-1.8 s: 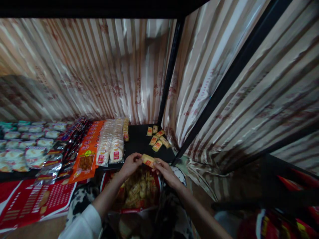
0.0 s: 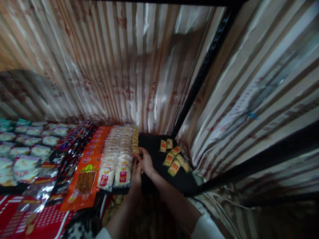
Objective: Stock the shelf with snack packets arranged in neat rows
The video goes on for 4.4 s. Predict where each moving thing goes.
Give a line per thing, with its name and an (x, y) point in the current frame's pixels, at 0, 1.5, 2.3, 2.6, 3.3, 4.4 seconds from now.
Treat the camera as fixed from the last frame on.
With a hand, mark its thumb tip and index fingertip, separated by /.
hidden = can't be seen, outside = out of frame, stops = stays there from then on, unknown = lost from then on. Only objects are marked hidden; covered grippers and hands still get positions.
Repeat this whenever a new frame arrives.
small yellow snack packet with red label: (163, 145) (148, 164) (137, 157) (136, 156) (137, 160) (137, 160)
small yellow snack packet with red label: (169, 143) (169, 143) (169, 143) (169, 143) (170, 140) (153, 186)
left hand: (139, 163)/(137, 157) (146, 173)/(147, 169) (141, 169)/(141, 163) (139, 169)/(137, 162) (145, 172)/(144, 168) (148, 185)/(144, 173)
right hand: (138, 155)/(137, 149) (149, 164)/(149, 157) (139, 160)/(139, 152) (139, 160)/(138, 152) (167, 145)/(166, 140) (160, 185)/(154, 179)

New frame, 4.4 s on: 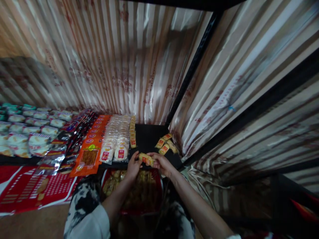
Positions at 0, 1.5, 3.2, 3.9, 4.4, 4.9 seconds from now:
small yellow snack packet with red label: (146, 159) (133, 145) (132, 147) hidden hidden hidden
small yellow snack packet with red label: (160, 143) (160, 143) (143, 161) (134, 154) (133, 151) (133, 152)
left hand: (142, 159)/(139, 151) (136, 156)/(135, 150) (140, 165)/(138, 160) (131, 159)/(131, 153) (131, 162)/(133, 155) (133, 164)/(135, 157)
right hand: (151, 159)/(147, 155) (136, 148)/(137, 139) (144, 163)/(145, 161) (135, 155)/(135, 153) (136, 153)/(137, 147) (157, 152)/(157, 147)

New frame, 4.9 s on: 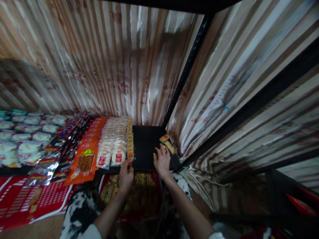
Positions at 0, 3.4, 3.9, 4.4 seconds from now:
small yellow snack packet with red label: (164, 138) (163, 137) (151, 147) (150, 149)
right hand: (155, 154)/(155, 149) (158, 141)/(156, 137) (152, 147)/(150, 144) (152, 150)/(152, 148)

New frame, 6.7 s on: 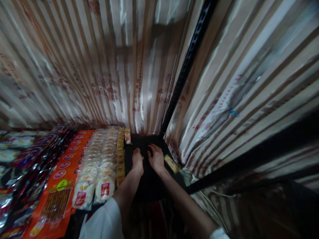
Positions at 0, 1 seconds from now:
small yellow snack packet with red label: (171, 164) (149, 180)
right hand: (150, 152)/(148, 146) (153, 181)/(148, 174)

